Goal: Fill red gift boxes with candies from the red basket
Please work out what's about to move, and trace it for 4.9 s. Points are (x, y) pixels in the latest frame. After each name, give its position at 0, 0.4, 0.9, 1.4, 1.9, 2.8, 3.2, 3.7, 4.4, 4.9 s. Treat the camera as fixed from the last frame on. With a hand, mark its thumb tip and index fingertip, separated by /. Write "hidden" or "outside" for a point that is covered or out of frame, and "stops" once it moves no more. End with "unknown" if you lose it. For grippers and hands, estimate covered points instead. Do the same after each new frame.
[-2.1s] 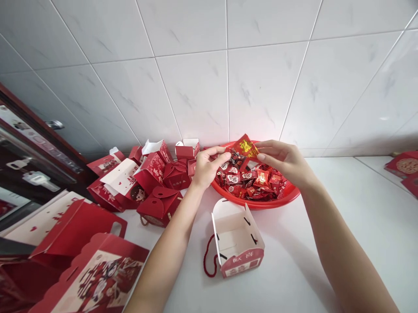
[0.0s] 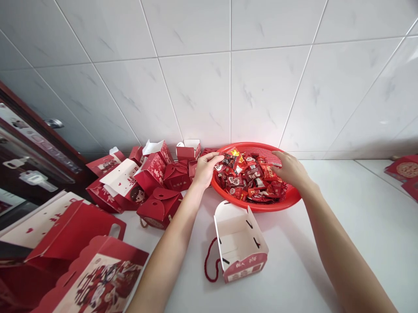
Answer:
red candy packet with gold print: (235, 154) (236, 155) (235, 154) (238, 152) (239, 147) (240, 145) (241, 145) (245, 147) (251, 154) (238, 230)
small orange-red candy packet: hidden hidden (251, 187) (255, 165) (256, 165) (259, 158) (263, 159) (281, 152) (279, 160) (249, 215)
bunch of dark red and black candy packets: (227, 161) (228, 161) (224, 158) (227, 159) (230, 158) (228, 157) (229, 157) (233, 158) (232, 164) (216, 165)
left hand: (227, 157)/(223, 156) (227, 157)/(222, 155) (222, 155)/(217, 154) (225, 155)/(221, 154) (227, 152)/(226, 150) (227, 151)/(225, 147) (226, 151)/(223, 147) (230, 152)/(228, 149) (227, 158)/(225, 158) (213, 156)/(211, 160)
right hand: (273, 166)/(267, 158) (257, 189)/(247, 188) (259, 195)/(254, 199) (262, 165)/(263, 167) (262, 174)/(261, 162) (265, 157)/(258, 149) (268, 155)/(268, 149) (276, 139)/(281, 149) (257, 164)/(266, 155) (251, 217)/(248, 232)

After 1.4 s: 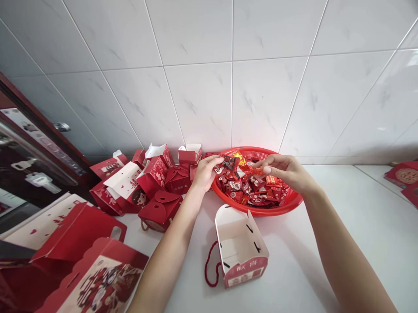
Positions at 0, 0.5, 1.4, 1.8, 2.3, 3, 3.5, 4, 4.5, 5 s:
red candy packet with gold print: (238, 156) (240, 152) (240, 151) (241, 150) (246, 152) (251, 159) (239, 233) (237, 246) (237, 250) (233, 257)
small orange-red candy packet: (255, 170) (256, 170) (259, 163) (263, 164) (280, 157) (278, 165) (249, 219) (248, 237) hidden hidden
bunch of dark red and black candy packets: (228, 163) (231, 162) (229, 162) (230, 161) (233, 163) (233, 169) (217, 169) (222, 203) (217, 229) (214, 236)
left hand: (226, 159)/(222, 159) (228, 157)/(227, 155) (228, 155)/(226, 152) (227, 156)/(225, 152) (231, 157)/(229, 154) (228, 163)/(226, 163) (215, 161)/(212, 164) (227, 194)/(230, 198) (219, 216)/(227, 229) (217, 220)/(222, 236)
right hand: (262, 169)/(263, 172) (262, 179)/(261, 166) (265, 162)/(258, 154) (267, 160)/(267, 155) (275, 145)/(280, 154) (257, 169)/(266, 160) (251, 221)/(249, 235) (256, 241)/(257, 250) (235, 266)/(256, 263) (227, 280)/(240, 275)

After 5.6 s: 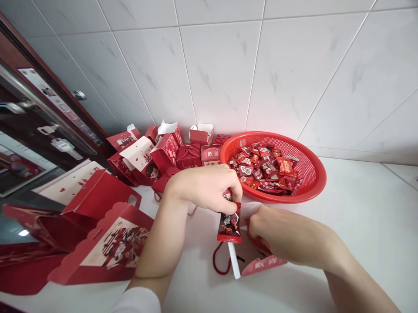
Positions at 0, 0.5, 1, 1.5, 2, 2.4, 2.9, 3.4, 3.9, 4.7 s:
small red gift box with cord handles: (255, 247) (261, 244) (261, 244) (260, 252) (267, 250) (263, 248) (254, 237) stops
red candy packet with gold print: (259, 243) (263, 242) (263, 242) (260, 243) (269, 238) (267, 238) (261, 236) stops
small orange-red candy packet: hidden (284, 183) (290, 204) (296, 218) (304, 235) (297, 220) (288, 202) (279, 184) (270, 189) (293, 210)
bunch of dark red and black candy packets: (229, 222) (242, 218) (242, 220) (233, 222) (244, 210) (258, 209) (254, 211) (256, 214) (254, 216) (259, 221)
left hand: (229, 207)/(229, 216) (243, 203)/(245, 215) (240, 205)/(240, 216) (229, 205)/(228, 217) (239, 197)/(239, 209) (249, 194)/(248, 204) (247, 200)/(245, 209) (246, 200)/(237, 201) (248, 202)/(248, 210) (256, 209)/(251, 220)
right hand: (258, 258)/(275, 247) (280, 189)/(254, 181) (274, 209)/(266, 222) (268, 237)/(269, 256) (288, 241)/(280, 251) (283, 246)/(286, 272) (287, 224)/(281, 221) (273, 169)/(276, 178) (264, 193)/(263, 183) (277, 217)/(281, 223)

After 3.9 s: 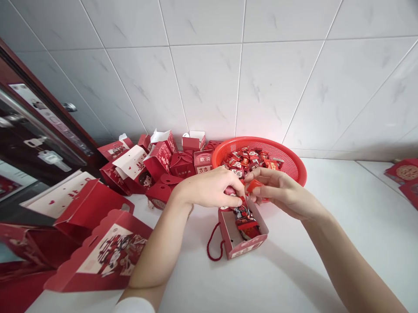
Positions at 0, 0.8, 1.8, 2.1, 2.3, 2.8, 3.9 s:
small red gift box with cord handles: (243, 230) (243, 230) (243, 230) (243, 230) (243, 230) (243, 230) (247, 240)
small orange-red candy packet: (255, 188) (277, 205) (281, 204) (280, 194) (274, 199) (278, 207) hidden
bunch of dark red and black candy packets: (242, 213) (248, 217) (232, 228) (230, 224) (234, 222) (233, 233) (239, 234)
left hand: (237, 202)/(238, 209) (245, 207)/(241, 218) (236, 207)/(243, 221) (238, 204)/(252, 216) (240, 215)/(249, 212) (243, 217)/(243, 225) (228, 205)/(232, 214)
right hand: (250, 191)/(250, 183) (263, 212)/(267, 217) (260, 210)/(260, 214) (268, 184)/(261, 185) (258, 187)/(264, 192) (253, 187)/(263, 198) (254, 251)/(249, 266)

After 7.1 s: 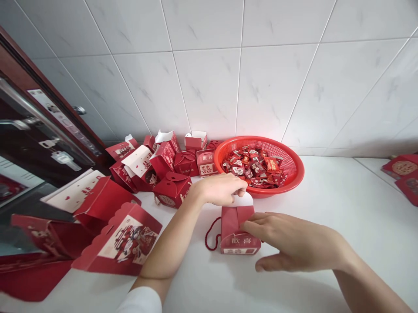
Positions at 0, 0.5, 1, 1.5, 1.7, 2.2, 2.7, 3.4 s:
small red gift box with cord handles: (239, 229) (243, 237) (243, 236) (244, 231) (243, 230) (244, 229) (243, 228) (259, 231)
left hand: (230, 199)/(236, 199) (243, 208)/(241, 206) (239, 213)/(240, 212) (241, 220)/(240, 212) (240, 221)/(240, 213) (239, 217)/(239, 211) (239, 217)/(235, 202) (249, 230)/(248, 218)
right hand: (258, 268)/(251, 252) (259, 246)/(247, 231) (255, 229)/(255, 222) (255, 228)/(249, 214) (257, 229)/(248, 214) (261, 230)/(254, 216) (258, 225)/(256, 213) (253, 253)/(243, 247)

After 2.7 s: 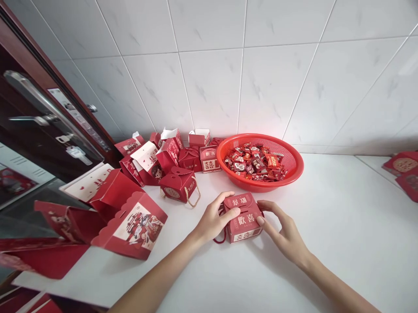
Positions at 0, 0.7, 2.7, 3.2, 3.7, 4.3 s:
small red gift box with cord handles: (243, 217) (259, 219) hidden outside stops
scalloped red gift box with couple illustration: (133, 226) (133, 226) (139, 231) (233, 226) (253, 209) (254, 209)
left hand: (240, 208)/(236, 195) (249, 219)/(248, 209) (140, 214)/(138, 194) (239, 193)/(242, 198) (250, 189)/(254, 189) (246, 213)/(259, 197)
right hand: (258, 215)/(256, 205) (252, 240)/(243, 233) (343, 186)/(334, 187) (257, 240)/(259, 205) (262, 210)/(257, 191) (271, 221)/(264, 201)

